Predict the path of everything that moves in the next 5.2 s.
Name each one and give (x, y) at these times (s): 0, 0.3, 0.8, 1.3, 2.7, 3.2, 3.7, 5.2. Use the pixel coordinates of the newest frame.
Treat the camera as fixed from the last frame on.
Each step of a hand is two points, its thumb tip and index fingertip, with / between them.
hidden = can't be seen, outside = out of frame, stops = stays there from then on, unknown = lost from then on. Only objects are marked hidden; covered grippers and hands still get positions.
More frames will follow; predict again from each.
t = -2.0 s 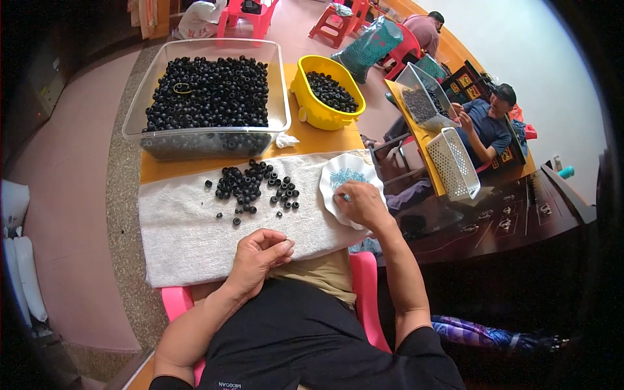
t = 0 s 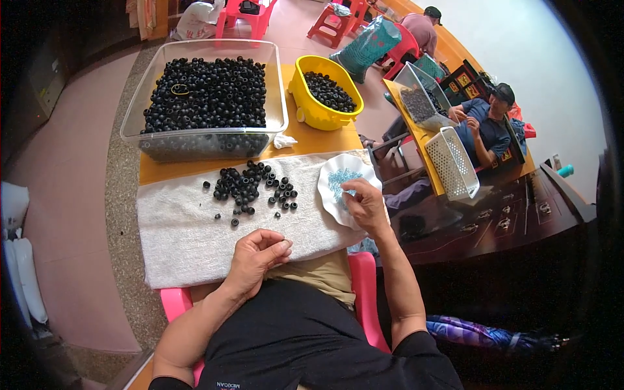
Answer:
small black bead cap: (277, 214) (277, 214) (277, 214) (277, 214) (277, 214) (277, 214) (277, 214) (283, 233)
right hand: (347, 195)/(343, 187) (348, 189)/(345, 184) (341, 200)/(338, 196) (296, 244)/(291, 243) (295, 241)/(292, 243) (295, 245)/(292, 245) (298, 228)/(293, 220) (289, 232)/(289, 228)

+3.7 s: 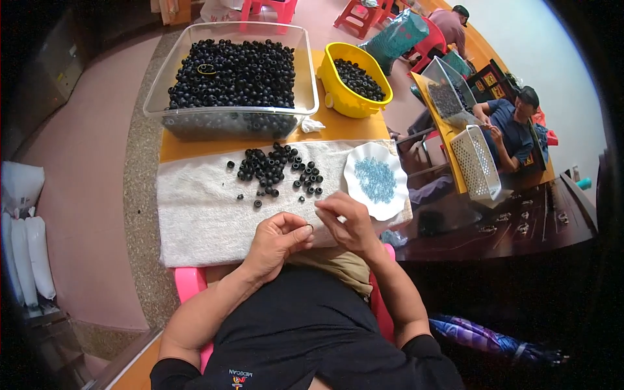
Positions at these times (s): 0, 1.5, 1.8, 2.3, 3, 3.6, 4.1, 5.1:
small black bead cap: (301, 199) (307, 218) (309, 221) (315, 224) (314, 226) hidden hidden hidden
right hand: (321, 214)/(317, 205) (312, 217)/(313, 213) (314, 223)/(314, 218) (321, 227)/(319, 221) (320, 228)/(316, 224) (319, 229)/(315, 225) (319, 231)/(317, 227) (317, 235)/(317, 216)

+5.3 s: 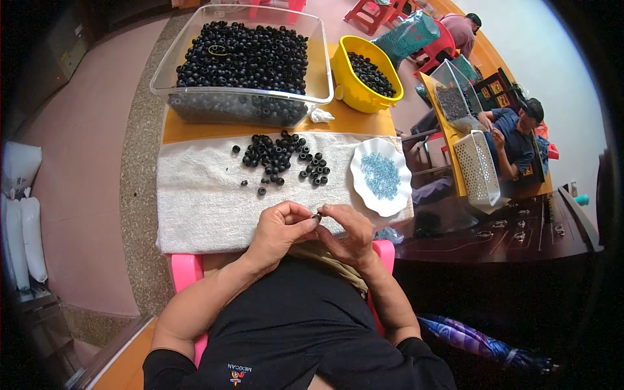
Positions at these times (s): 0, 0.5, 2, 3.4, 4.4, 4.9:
left hand: (313, 221)/(310, 215) (314, 223)/(311, 217) (313, 225)/(308, 219) (306, 210)/(307, 212) stops
right hand: (321, 227)/(325, 207) (320, 227)/(326, 212) (315, 231)/(324, 213) (326, 214)/(336, 204) (350, 124)/(349, 116) (311, 182)/(304, 173)

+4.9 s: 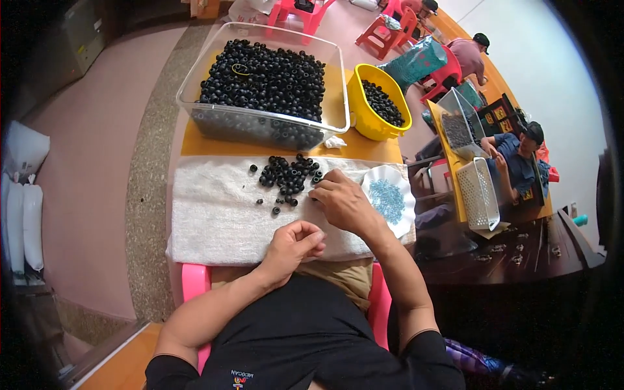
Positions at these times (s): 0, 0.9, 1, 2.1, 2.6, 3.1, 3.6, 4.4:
large black bead: (314, 198) hidden hidden (320, 234) (320, 235) (320, 235) (319, 236) (329, 245)
right hand: (321, 204)/(315, 195) (322, 241)/(323, 229) (323, 242)/(323, 229) (375, 202)/(373, 201) (382, 200)/(381, 190) (385, 200)/(383, 191) (378, 205)/(381, 201) (332, 249)/(330, 241)

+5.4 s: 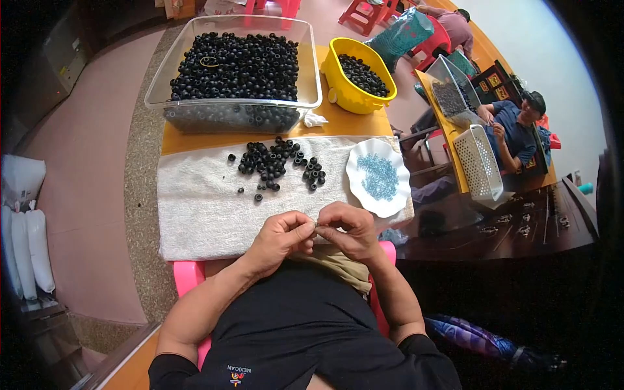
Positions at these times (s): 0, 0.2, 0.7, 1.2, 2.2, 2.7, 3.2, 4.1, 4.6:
small black bead cap: (240, 190) (240, 190) (240, 190) (240, 190) (240, 190) (240, 190) (240, 190) (242, 189) (266, 187)
right hand: (320, 229)/(322, 224) (321, 230)/(322, 224) (336, 213)/(339, 207) (380, 181)/(381, 176) (323, 224)/(322, 222) (320, 224)/(319, 225) (319, 227)/(315, 219) (253, 190)/(253, 187) (274, 193)/(274, 185)

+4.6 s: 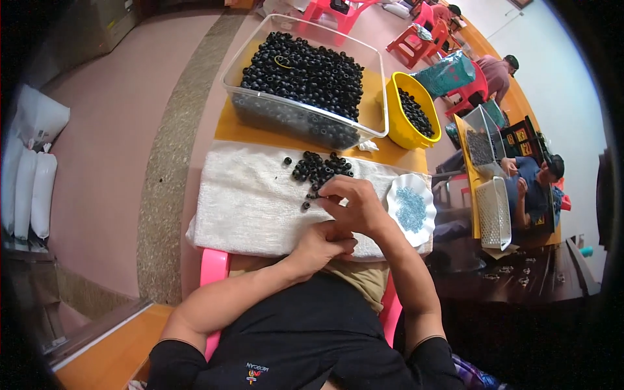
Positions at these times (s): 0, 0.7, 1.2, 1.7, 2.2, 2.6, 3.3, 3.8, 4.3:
small black bead cap: (318, 197) (356, 234) (356, 239) (354, 241) (353, 236) hidden hidden hidden hidden
left hand: (354, 244)/(356, 238) (349, 238)/(350, 234) (351, 245)/(352, 239) (351, 246)/(352, 242) (349, 242)/(348, 238) (349, 241)/(348, 237) (350, 239)/(350, 237) (348, 236)/(350, 234) (346, 239)/(343, 237)
right hand: (322, 204)/(324, 196) (360, 234)/(360, 231) (360, 244)/(359, 242) (358, 245)/(355, 244) (357, 241)/(353, 235) (357, 248)/(363, 230) (352, 244)/(363, 232) (353, 244)/(367, 229) (351, 247)/(360, 238)

